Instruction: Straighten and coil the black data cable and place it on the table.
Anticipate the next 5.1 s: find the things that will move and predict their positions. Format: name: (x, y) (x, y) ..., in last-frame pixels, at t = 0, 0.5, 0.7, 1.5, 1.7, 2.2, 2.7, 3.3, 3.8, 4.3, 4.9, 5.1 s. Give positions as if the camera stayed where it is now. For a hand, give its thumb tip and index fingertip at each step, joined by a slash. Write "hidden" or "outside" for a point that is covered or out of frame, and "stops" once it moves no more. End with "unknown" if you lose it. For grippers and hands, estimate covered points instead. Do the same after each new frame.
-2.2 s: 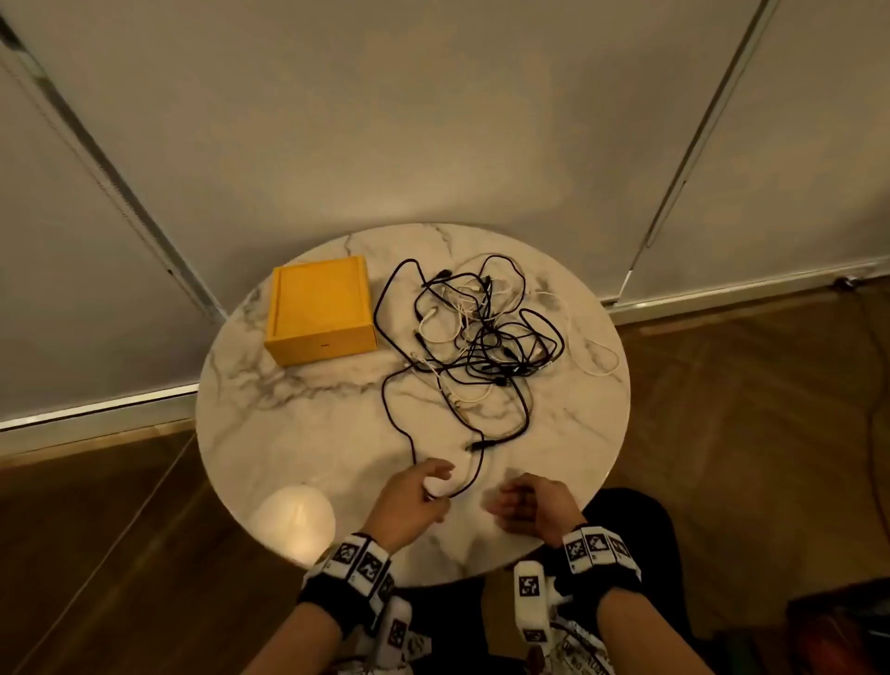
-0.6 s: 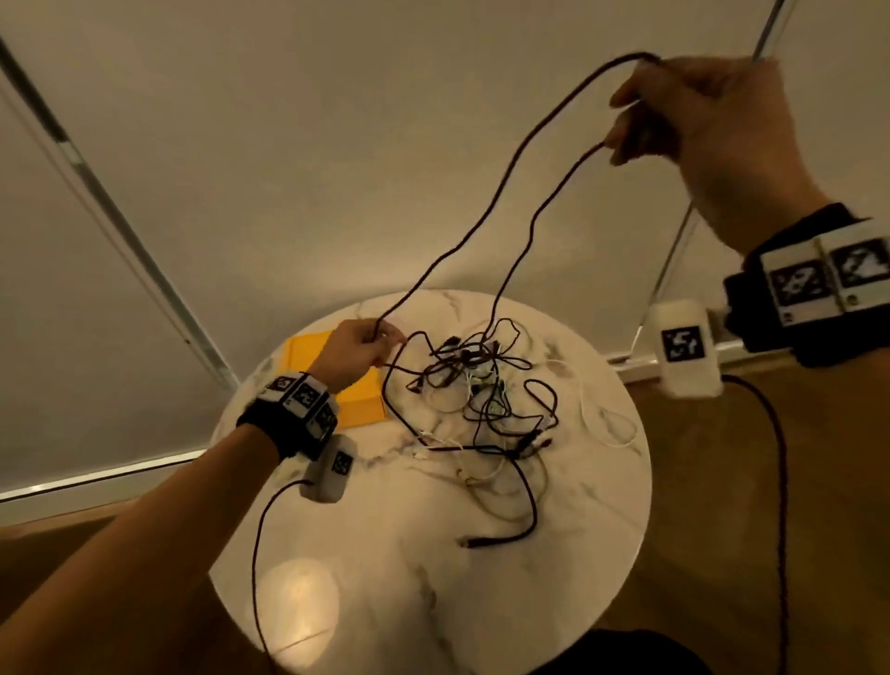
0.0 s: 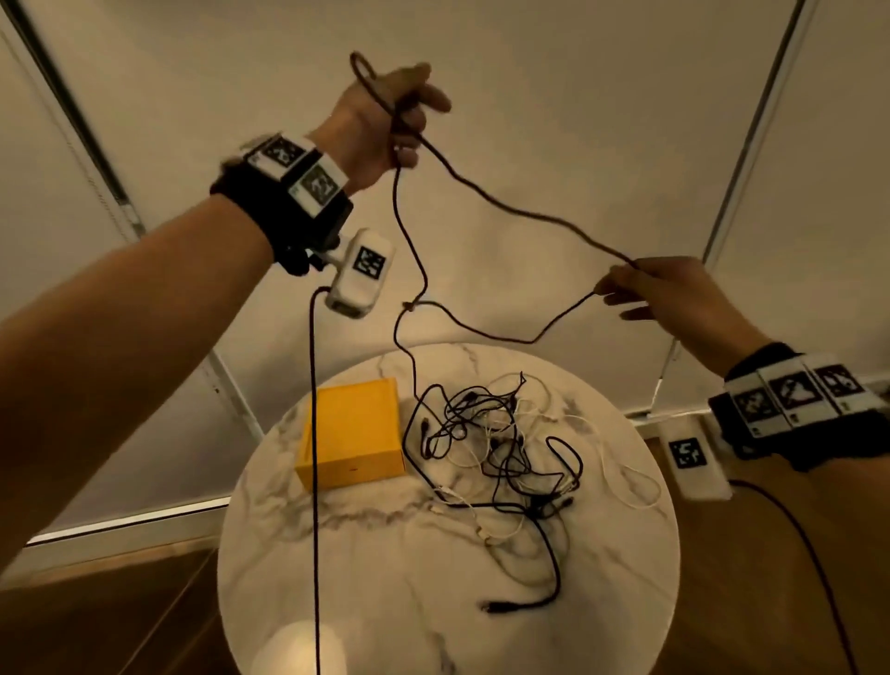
black data cable: (515, 212) (524, 355) (566, 376) (467, 527) (473, 559) (497, 594) (455, 668) (485, 636) (452, 603) (453, 559) (388, 544) (363, 589)
left hand: (429, 75)/(442, 110) (474, 272)/(488, 284) (470, 329)/(484, 335) (446, 554)/(460, 565) (458, 578)/(472, 588) (501, 653)/outside (392, 564)/(421, 542) (466, 657)/outside (429, 536)/(452, 503) (446, 560)/(499, 606) (392, 524)/(390, 476) (356, 553)/(359, 567)
right hand: (613, 266)/(597, 286) (511, 318)/(509, 279) (542, 309)/(527, 323) (517, 546)/(496, 510) (468, 573)/(455, 573) (472, 546)/(468, 556) (439, 671)/outside (466, 654)/(474, 647) (449, 645)/(441, 654) (465, 518)/(453, 518) (416, 590)/(417, 592) (429, 563)/(461, 584)

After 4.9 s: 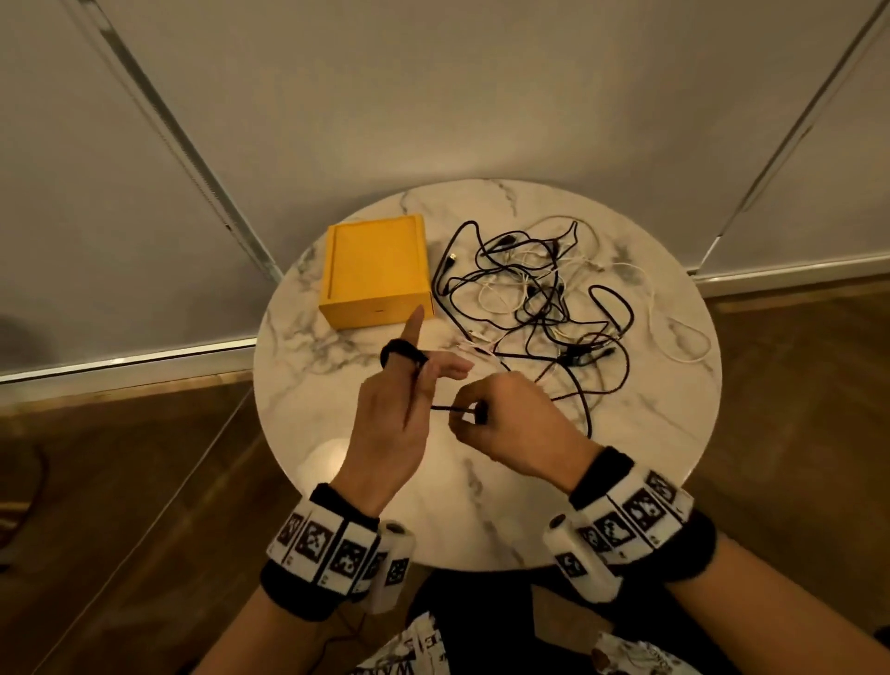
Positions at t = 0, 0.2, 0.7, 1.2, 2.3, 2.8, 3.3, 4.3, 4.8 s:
black data cable: (424, 379) (397, 418) (463, 407) (432, 420) (427, 391) (364, 347) (441, 434) (449, 444) (458, 467)
left hand: (430, 358)/(426, 307) (389, 386)/(393, 399) (470, 435)/(484, 442) (433, 381)/(484, 396) (422, 364)/(476, 375) (372, 342)/(399, 334) (454, 403)/(472, 458) (467, 434)/(478, 464) (460, 416)/(511, 456)
right hand: (453, 423)/(453, 424) (465, 399)/(498, 420) (493, 333)/(504, 341) (429, 419)/(440, 441) (431, 383)/(417, 404) (398, 466)/(383, 482) (468, 383)/(457, 385) (491, 440)/(473, 441) (476, 413)/(447, 432)

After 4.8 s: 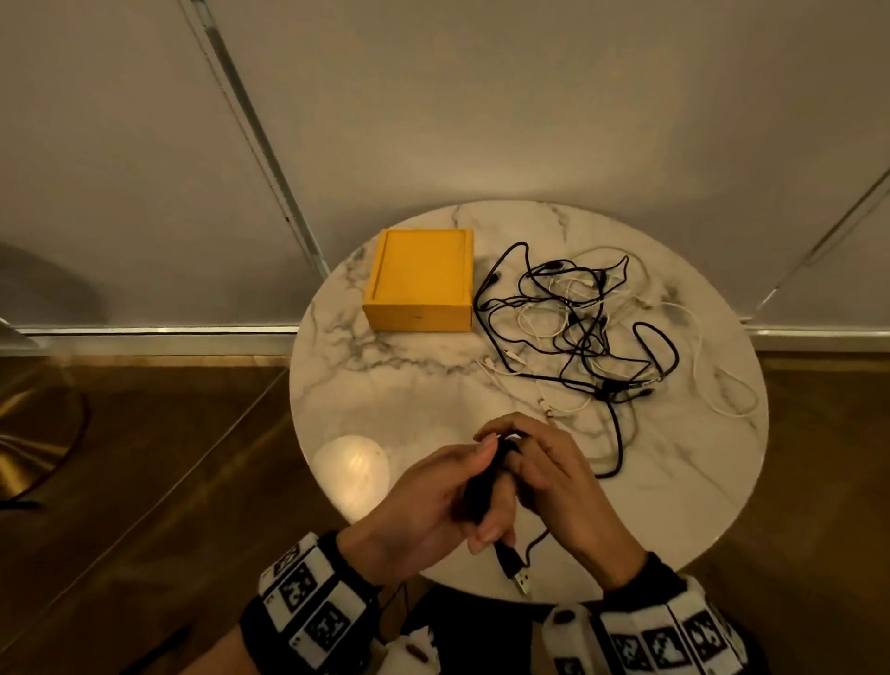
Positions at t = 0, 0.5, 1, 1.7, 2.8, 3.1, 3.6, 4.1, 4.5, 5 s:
black data cable: (485, 484) (476, 499) (469, 419) (513, 504) (495, 481) (504, 489) (493, 499) (492, 474) (498, 472) (517, 470)
left hand: (495, 434)/(543, 483) (493, 449)/(552, 490) (474, 412)/(514, 383) (550, 494)/(550, 535) (505, 443)/(504, 477) (525, 458)/(524, 485) (492, 458)/(500, 469) (477, 438)/(488, 453) (477, 437)/(491, 451) (508, 434)/(516, 455)
right hand: (510, 433)/(478, 447) (503, 432)/(479, 452) (461, 533)/(447, 557) (544, 469)/(541, 465) (505, 471)/(510, 489) (519, 480)/(522, 494) (521, 498)/(515, 484) (513, 519)/(513, 526) (529, 480)/(525, 462) (548, 452)/(505, 486)

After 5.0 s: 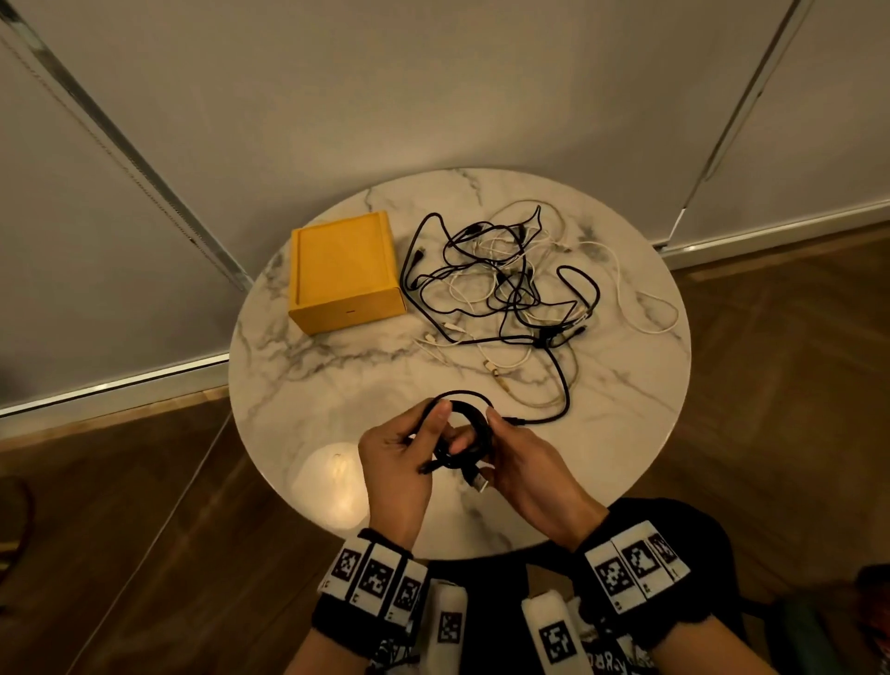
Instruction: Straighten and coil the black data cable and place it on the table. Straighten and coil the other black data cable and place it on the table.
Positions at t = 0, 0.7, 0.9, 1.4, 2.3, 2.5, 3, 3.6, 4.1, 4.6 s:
black data cable: (459, 434) (454, 430) (468, 432) (481, 435) (313, 447) (317, 447) stops
thick black data cable: (451, 342) (451, 342) (451, 342) (451, 342) (451, 342) (451, 342) (451, 342) (482, 336) (466, 334) (396, 131)
left hand: (444, 403)/(456, 420) (446, 396)/(455, 399) (446, 400)/(461, 400) (462, 426)/(468, 415) (324, 436)/(303, 408) (317, 437)/(293, 406) (499, 438)/(509, 415) (457, 396)/(469, 410) (460, 281)/(452, 299) (429, 11)/(450, 24)
right hand: (486, 409)/(453, 453) (476, 428)/(462, 444) (484, 435)/(469, 448) (497, 443)/(481, 452) (489, 480)/(481, 490) (486, 484)/(479, 493) (567, 440)/(557, 445) (515, 375)/(505, 375) (572, 445)/(557, 443) (559, 358)/(549, 338)

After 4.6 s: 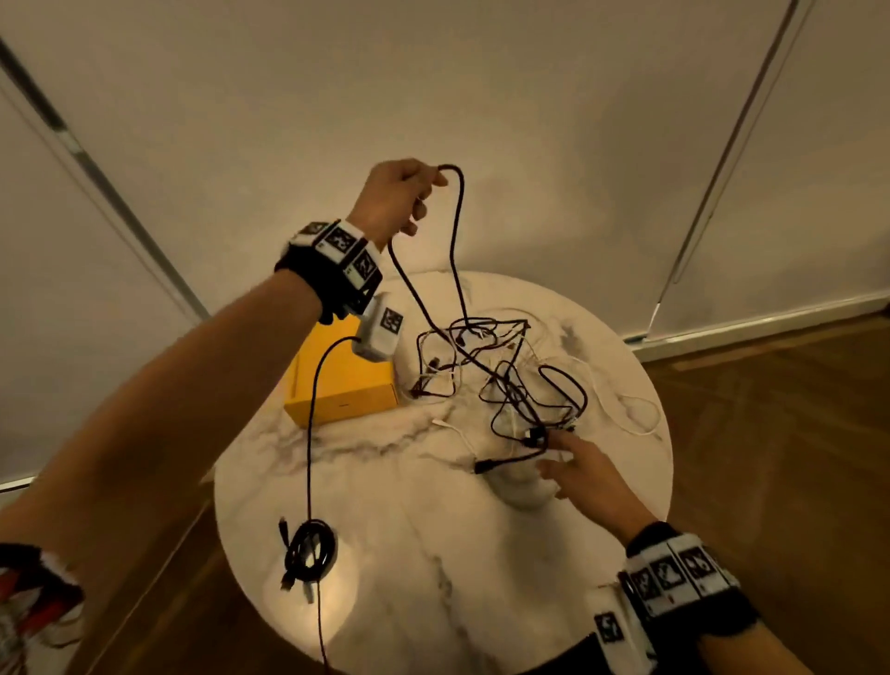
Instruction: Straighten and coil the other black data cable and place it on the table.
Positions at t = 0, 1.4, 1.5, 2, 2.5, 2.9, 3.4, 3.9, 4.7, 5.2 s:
thick black data cable: (395, 250) (401, 258) (420, 304) (508, 424) (698, 509) (601, 504) (525, 529) (471, 527) (505, 513) (488, 489)
left hand: (424, 177)/(441, 186) (409, 254)/(420, 256) (429, 309)/(439, 307) (444, 431)/(449, 386) (433, 424)/(413, 429) (440, 434)/(452, 469) (443, 452)/(438, 484) (394, 417)/(414, 381) (479, 530)/(493, 597) (445, 492)/(477, 503)
right hand: (542, 462)/(531, 441) (488, 345)/(477, 350) (500, 311)/(483, 317) (524, 381)/(479, 381) (647, 438)/(617, 382) (583, 481)/(575, 449) (471, 465)/(482, 478) (443, 539)/(469, 563) (501, 528)/(504, 522) (499, 498)/(479, 495)

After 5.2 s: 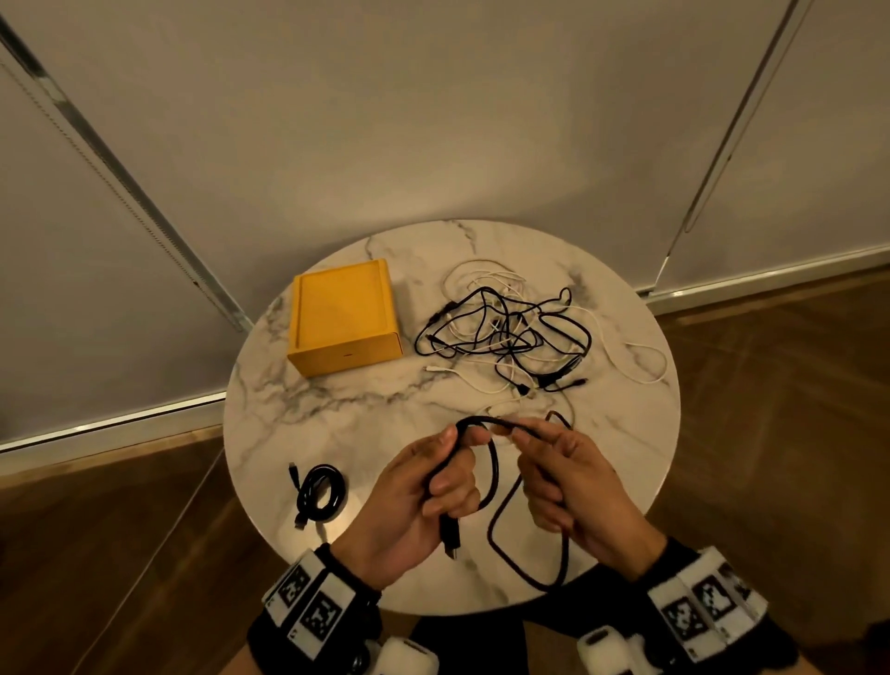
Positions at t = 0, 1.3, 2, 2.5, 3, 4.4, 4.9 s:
thick black data cable: (498, 431) (509, 467) (438, 391) (432, 417) (458, 410) (459, 439) (465, 509)
left hand: (459, 426)/(492, 437) (508, 469)/(500, 501) (408, 379)/(420, 388) (407, 384)/(442, 380) (470, 399)/(473, 389) (443, 391)/(447, 427) (466, 470)/(464, 487)
right hand: (512, 435)/(491, 433) (495, 439)/(473, 433) (466, 371)/(457, 377) (447, 469)/(447, 459) (470, 500)/(434, 475) (478, 429)/(471, 432) (473, 479)/(467, 494)

